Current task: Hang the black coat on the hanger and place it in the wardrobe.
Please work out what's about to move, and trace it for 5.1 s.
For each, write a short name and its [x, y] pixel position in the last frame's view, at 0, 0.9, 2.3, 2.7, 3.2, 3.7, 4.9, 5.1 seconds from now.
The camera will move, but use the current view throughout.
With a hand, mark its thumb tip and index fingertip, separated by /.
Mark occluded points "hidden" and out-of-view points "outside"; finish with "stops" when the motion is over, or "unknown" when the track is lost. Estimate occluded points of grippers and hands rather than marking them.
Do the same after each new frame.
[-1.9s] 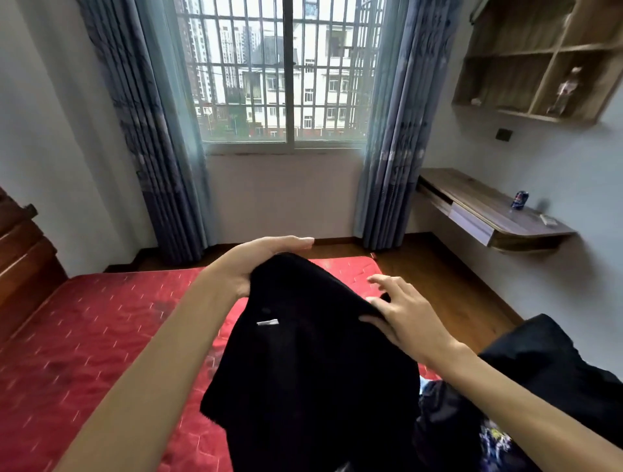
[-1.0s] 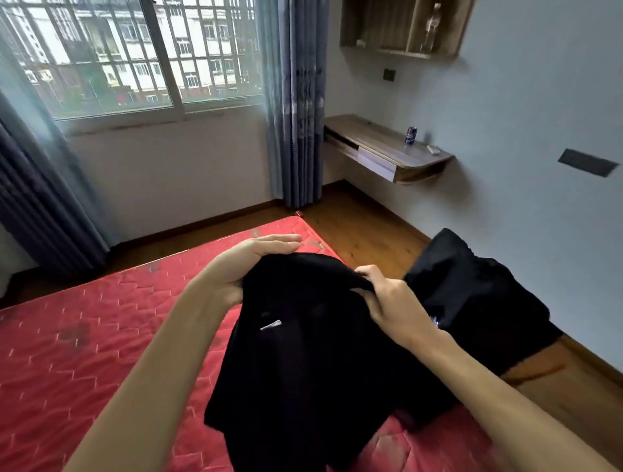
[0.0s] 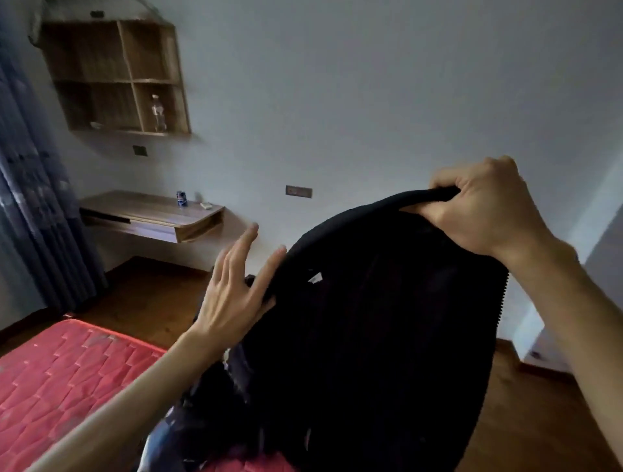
black coat: [385, 341] outside hidden hidden hidden hidden outside outside
left hand: [277, 288]/[277, 241] [588, 255]/[590, 254] unknown
right hand: [396, 204]/[447, 216] outside unknown

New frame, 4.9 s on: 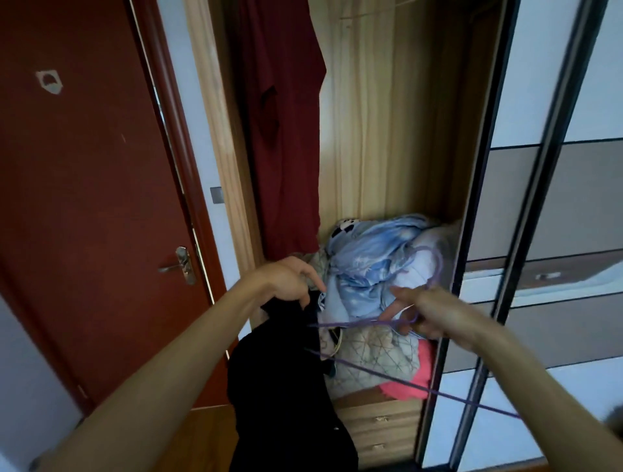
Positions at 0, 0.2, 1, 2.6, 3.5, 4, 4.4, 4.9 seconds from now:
black coat: [287, 399] [299, 400] [238, 435] outside [189, 437] [225, 398] [330, 374] [428, 222]
purple hanger: [409, 341] [376, 356] [379, 315] [146, 330] [191, 292] [250, 238] [372, 220] [413, 100]
left hand: [304, 310]/[325, 294] [331, 312]/[348, 309] [276, 324]/[250, 320] [92, 323]/[79, 341] [197, 340]/[194, 340] [234, 293]/[232, 275] [360, 276]/[359, 255] [383, 123]/[394, 135]
right hand: [390, 286]/[381, 320] [367, 319]/[353, 316] [345, 296]/[331, 292] [226, 436]/[220, 441] [209, 318]/[230, 322] [333, 302]/[363, 320] [389, 285]/[409, 324] [468, 84]/[417, 175]

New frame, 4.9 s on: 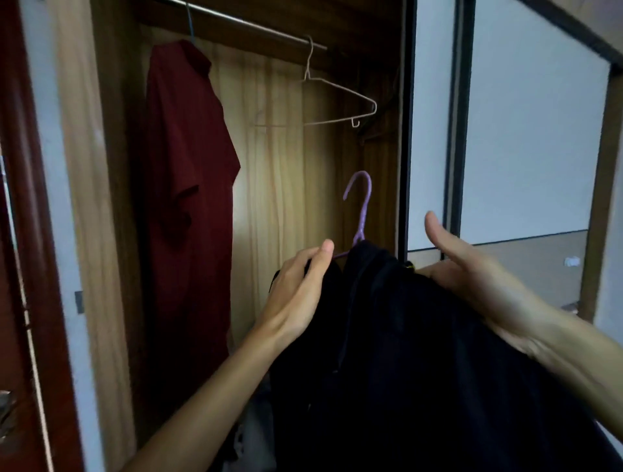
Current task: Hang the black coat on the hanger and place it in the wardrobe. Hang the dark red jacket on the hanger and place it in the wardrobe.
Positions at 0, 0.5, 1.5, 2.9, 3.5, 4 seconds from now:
black coat: [409, 375] [325, 211] [266, 159] [299, 206] [299, 206] hidden
purple hanger: [360, 219] [310, 94] [259, 49] hidden hidden hidden
left hand: [330, 242]/[336, 249] [304, 117]/[287, 121] [247, 93]/[240, 90] [303, 328]/[311, 326] outside unknown
right hand: [425, 213]/[378, 304] [324, 113]/[314, 130] [258, 66]/[254, 66] [400, 323]/[391, 307] outside unknown

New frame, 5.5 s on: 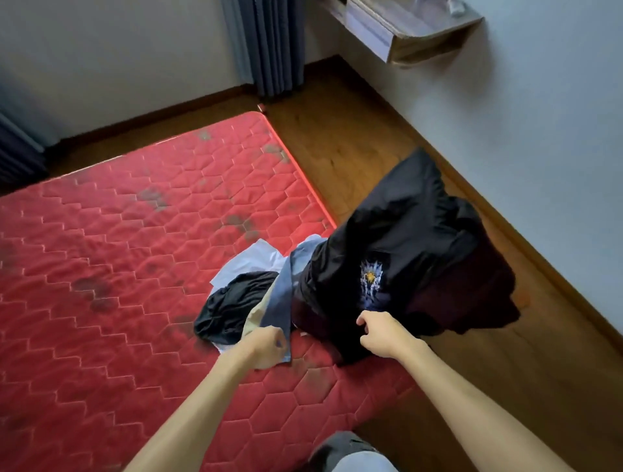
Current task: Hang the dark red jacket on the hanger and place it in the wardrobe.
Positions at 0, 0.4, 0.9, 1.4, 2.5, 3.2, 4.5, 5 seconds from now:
dark red jacket with black lining: [409, 258] [409, 258] [411, 262] [405, 257] [273, 241] outside outside [89, 257]
left hand: [277, 353]/[275, 360] [329, 323]/[337, 329] [382, 341]/[365, 313] [379, 271]/[338, 203] [30, 85]/[40, 54] unknown
right hand: [367, 338]/[359, 323] [430, 301]/[443, 326] [422, 296]/[426, 312] [414, 147]/[404, 201] [231, 132]/[200, 147] [127, 298]/[164, 205] [126, 81]/[150, 78] [189, 65]/[162, 42]

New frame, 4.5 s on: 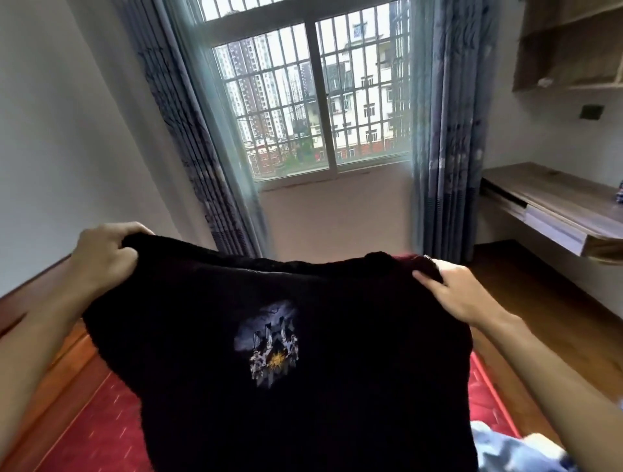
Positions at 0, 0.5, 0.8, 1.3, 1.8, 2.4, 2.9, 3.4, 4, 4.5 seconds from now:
dark red jacket with black lining: [292, 365] [333, 360] [351, 379] [348, 430] outside hidden hidden hidden hidden hidden
left hand: [128, 252]/[157, 238] [163, 268]/[173, 269] [229, 306]/[225, 305] [361, 303]/[350, 308] [494, 370]/[479, 380] unknown
right hand: [410, 273]/[412, 269] [446, 271]/[436, 260] [467, 255]/[482, 271] [386, 288]/[406, 314] [526, 394]/[558, 450] unknown

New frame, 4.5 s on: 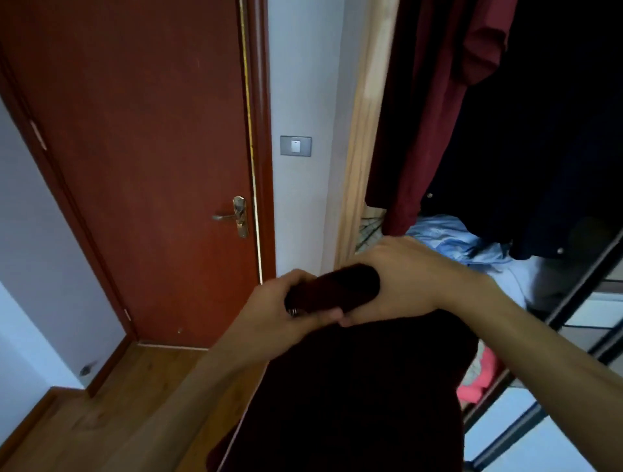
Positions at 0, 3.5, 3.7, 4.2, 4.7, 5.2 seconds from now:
dark red jacket with black lining: [355, 384] [563, 180] [548, 247] outside outside outside
left hand: [342, 318]/[329, 289] [543, 146]/[543, 132] [532, 209]/[530, 193] [593, 318]/[612, 337] outside outside
right hand: [338, 324]/[352, 288] outside outside outside outside outside

